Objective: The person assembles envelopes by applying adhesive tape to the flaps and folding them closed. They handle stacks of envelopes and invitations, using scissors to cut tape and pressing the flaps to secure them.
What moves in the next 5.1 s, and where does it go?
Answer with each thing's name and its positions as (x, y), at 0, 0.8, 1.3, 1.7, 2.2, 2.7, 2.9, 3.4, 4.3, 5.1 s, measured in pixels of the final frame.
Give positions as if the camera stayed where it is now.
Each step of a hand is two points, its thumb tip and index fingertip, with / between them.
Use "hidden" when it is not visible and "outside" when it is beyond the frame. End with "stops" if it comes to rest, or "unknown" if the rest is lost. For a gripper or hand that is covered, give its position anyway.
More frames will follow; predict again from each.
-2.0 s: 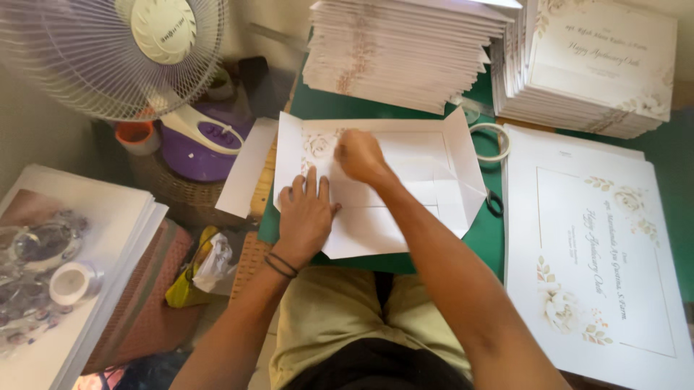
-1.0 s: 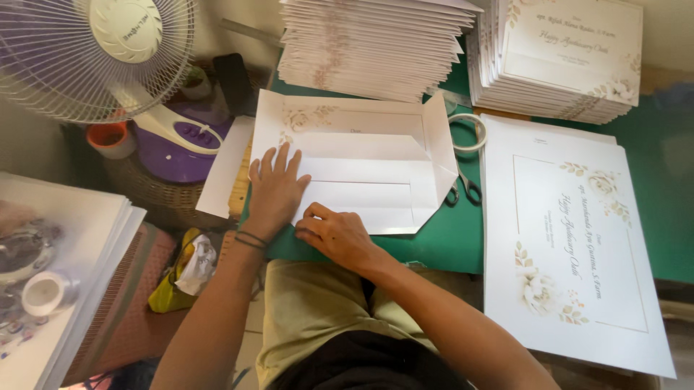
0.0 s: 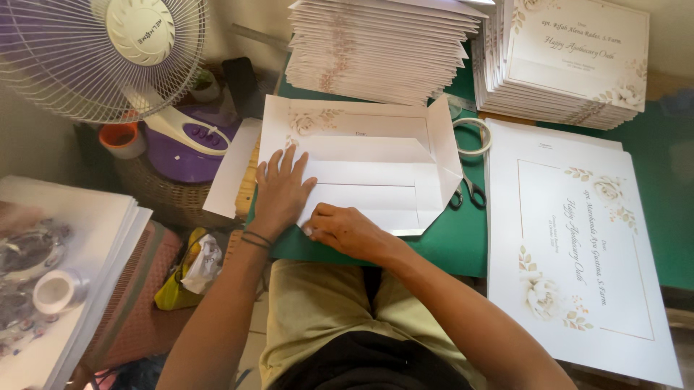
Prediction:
white floral paper envelope: (359, 166) (358, 163) (356, 163) (374, 173) (364, 161) (367, 164) (368, 163) (363, 167) (368, 166) (369, 164)
white cardboard strip: (232, 168) (232, 168) (232, 168) (232, 168) (234, 157) (234, 163) (233, 158) (371, 157) (372, 185) (373, 184)
left hand: (314, 181)/(304, 154) (314, 181)/(304, 154) (312, 181)/(302, 153) (263, 156)/(254, 149) (229, 212)/(211, 192) (221, 208)/(209, 200) (215, 179)/(204, 167) (287, 167)/(277, 165) (303, 196)/(298, 175) (307, 197)/(301, 179)
right hand: (312, 237)/(310, 230) (648, 198)/(658, 178) (653, 230)/(666, 217) (437, 214)/(435, 204) (423, 197)/(425, 190) (426, 199)/(426, 195) (425, 200)/(425, 195) (442, 181)/(432, 166) (438, 199)/(442, 183) (441, 198)/(442, 184)

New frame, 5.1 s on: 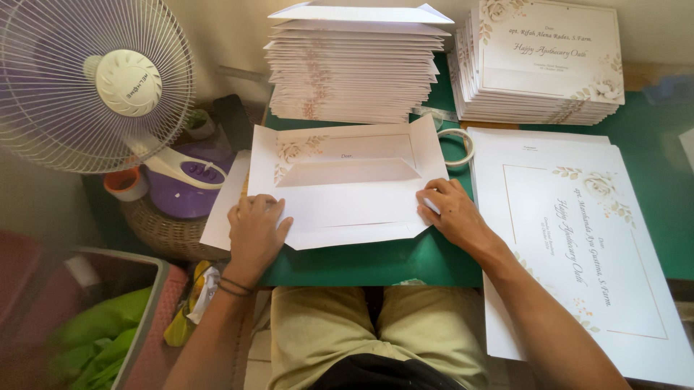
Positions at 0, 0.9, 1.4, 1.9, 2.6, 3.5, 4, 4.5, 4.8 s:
white floral paper envelope: (347, 184) (338, 184) (338, 184) (344, 185) (343, 186) (341, 183) (336, 187) (485, 162) (580, 225)
white cardboard strip: (349, 204) (368, 202) (353, 206) (363, 204) (347, 203) hidden hidden hidden hidden
left hand: (291, 222)/(284, 206) (353, 228)/(343, 212) (348, 227)/(339, 211) (301, 194)/(290, 178) (315, 241)/(302, 206) (349, 212)/(331, 173) (329, 224)/(299, 187) (301, 198)/(274, 170) (304, 201)/(287, 172)
right hand: (421, 208)/(420, 195) (423, 197)/(408, 165) (386, 220)/(379, 211) (308, 227)/(322, 215) (334, 215)/(335, 211) (372, 202)/(370, 192) (362, 216)/(371, 177) (478, 198)/(496, 190) (552, 226)/(575, 203)

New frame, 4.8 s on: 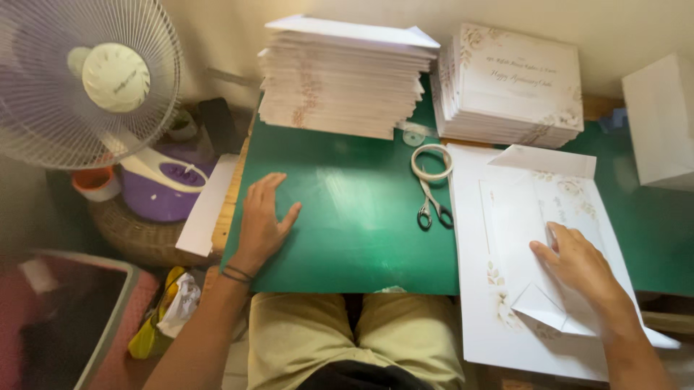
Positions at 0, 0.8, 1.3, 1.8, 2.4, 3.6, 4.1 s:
white floral paper envelope: (564, 238) (617, 255) stops
white floral paper envelope: (351, 31) (360, 84) (325, 209) (319, 227) (329, 243) (341, 243) (330, 244)
white tape roll: (432, 163) (432, 163) (432, 163) (432, 170) (392, 242) (435, 241) (391, 217)
left hand: (297, 205)/(281, 175) (317, 239)/(304, 213) (277, 229)/(269, 225) (277, 243)/(269, 215) (334, 251)/(348, 261) (308, 218)/(307, 213) (373, 214)/(380, 216)
right hand: (534, 238)/(555, 217) (346, 151)/(363, 115) (389, 252)/(388, 235) (430, 180)/(433, 173) (429, 233)/(416, 242) (420, 222)/(408, 217) (435, 208)/(445, 202)

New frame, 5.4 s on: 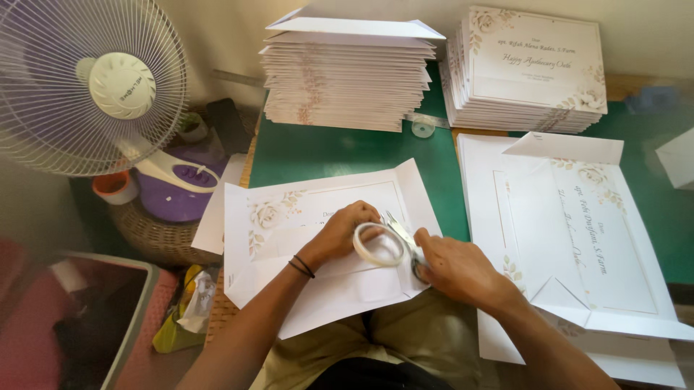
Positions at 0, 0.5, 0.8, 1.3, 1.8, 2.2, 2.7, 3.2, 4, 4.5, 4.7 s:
white floral paper envelope: (329, 247) (329, 245) (325, 237) (333, 189) (330, 188) (332, 190) (333, 192) (328, 189) (330, 192) stops
white tape roll: (378, 245) (385, 269) (358, 262) (404, 222) (381, 252) (407, 266) (432, 276) (425, 238) (410, 221) (414, 232) (412, 230)
black-handled scissors: (408, 243) (430, 185) (437, 194) (437, 194) (437, 194) (437, 194) (437, 194) (433, 190) (434, 166) (442, 195) (444, 212)
left hand: (379, 229)/(377, 225) (382, 259)/(383, 251) (362, 271)/(365, 251) (358, 248)/(351, 220) (282, 233)/(275, 236) (283, 255)/(271, 250) (282, 257)/(264, 237) (403, 246)/(395, 243) (393, 220)/(386, 244) (400, 221)/(393, 228) (399, 222)/(393, 230)
right hand: (420, 266)/(424, 243) (430, 198)/(435, 191) (385, 273)/(385, 260) (410, 221)/(411, 219) (393, 236)/(388, 227) (395, 248)/(386, 248) (412, 256)/(400, 253) (433, 208)/(432, 203) (450, 187)/(440, 163) (468, 201)/(454, 190) (461, 212)/(449, 204)

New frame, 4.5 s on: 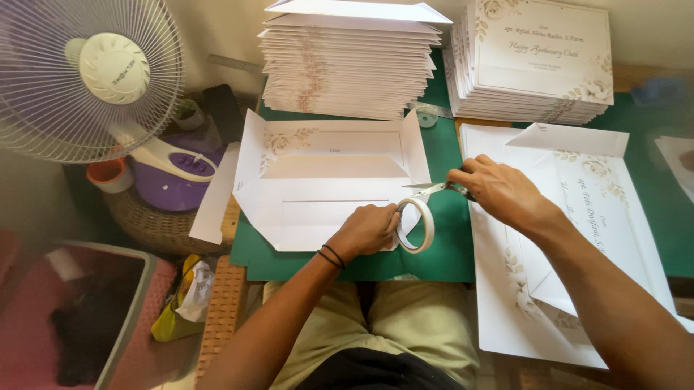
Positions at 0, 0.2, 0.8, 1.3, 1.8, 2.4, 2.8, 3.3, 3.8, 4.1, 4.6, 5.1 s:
white floral paper envelope: (332, 183) (332, 186) (328, 181) (326, 181) (326, 184) (340, 202) (342, 199) (340, 199) (341, 200) (339, 202) (329, 180) (329, 180)
white tape roll: (413, 225) (411, 223) (403, 226) (408, 277) (440, 162) (443, 149) stops
black-handled scissors: (441, 187) (444, 205) (461, 159) (435, 174) (436, 192) stops
left hand: (399, 214)/(392, 221) (398, 216)/(392, 224) (388, 216)/(386, 221) (393, 261)/(394, 246) (321, 206)/(305, 182) (303, 227)/(283, 194) (306, 223)/(284, 192) (307, 226)/(288, 195) (308, 224)/(288, 198) (306, 224)/(285, 199) (296, 203)/(279, 175) (297, 200)/(279, 175)
right hand: (467, 194)/(454, 183) (460, 206)/(449, 198) (472, 188)/(468, 162) (433, 189)/(444, 183) (427, 181)/(431, 178) (301, 188)/(299, 181) (288, 175)/(284, 170) (293, 172)/(298, 162) (290, 178)/(296, 170) (317, 157)/(319, 165) (373, 194)/(378, 183) (274, 249)/(280, 244)

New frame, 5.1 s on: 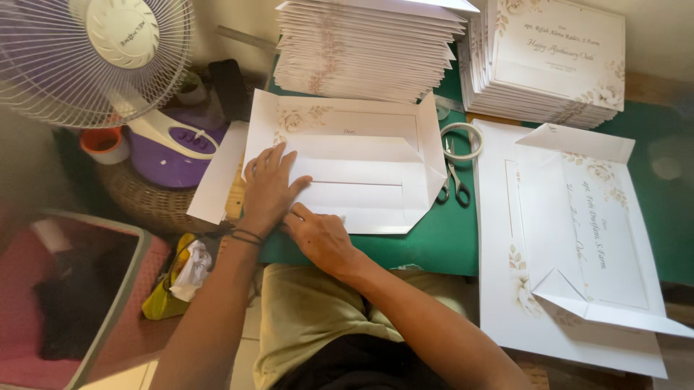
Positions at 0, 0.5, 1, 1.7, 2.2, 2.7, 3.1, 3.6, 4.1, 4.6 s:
white cardboard strip: (217, 173) (217, 173) (217, 173) (217, 173) (225, 159) (209, 128) (357, 176) (353, 175) (357, 173) (357, 179)
left hand: (310, 181)/(293, 154) (308, 181)/(291, 154) (309, 180)/(292, 152) (220, 161)/(207, 157) (223, 226)/(204, 200) (198, 143)/(178, 127) (297, 181)/(274, 170) (287, 194)/(282, 170) (283, 191)/(280, 166) (333, 206)/(328, 186)
right hand: (286, 229)/(292, 224) (292, 232)/(289, 225) (302, 213)/(303, 213) (620, 186)/(614, 190) (618, 224)/(615, 223) (472, 196)/(471, 171) (386, 187)/(371, 139) (419, 198)/(420, 184) (421, 199)/(423, 184) (418, 202)/(419, 191)

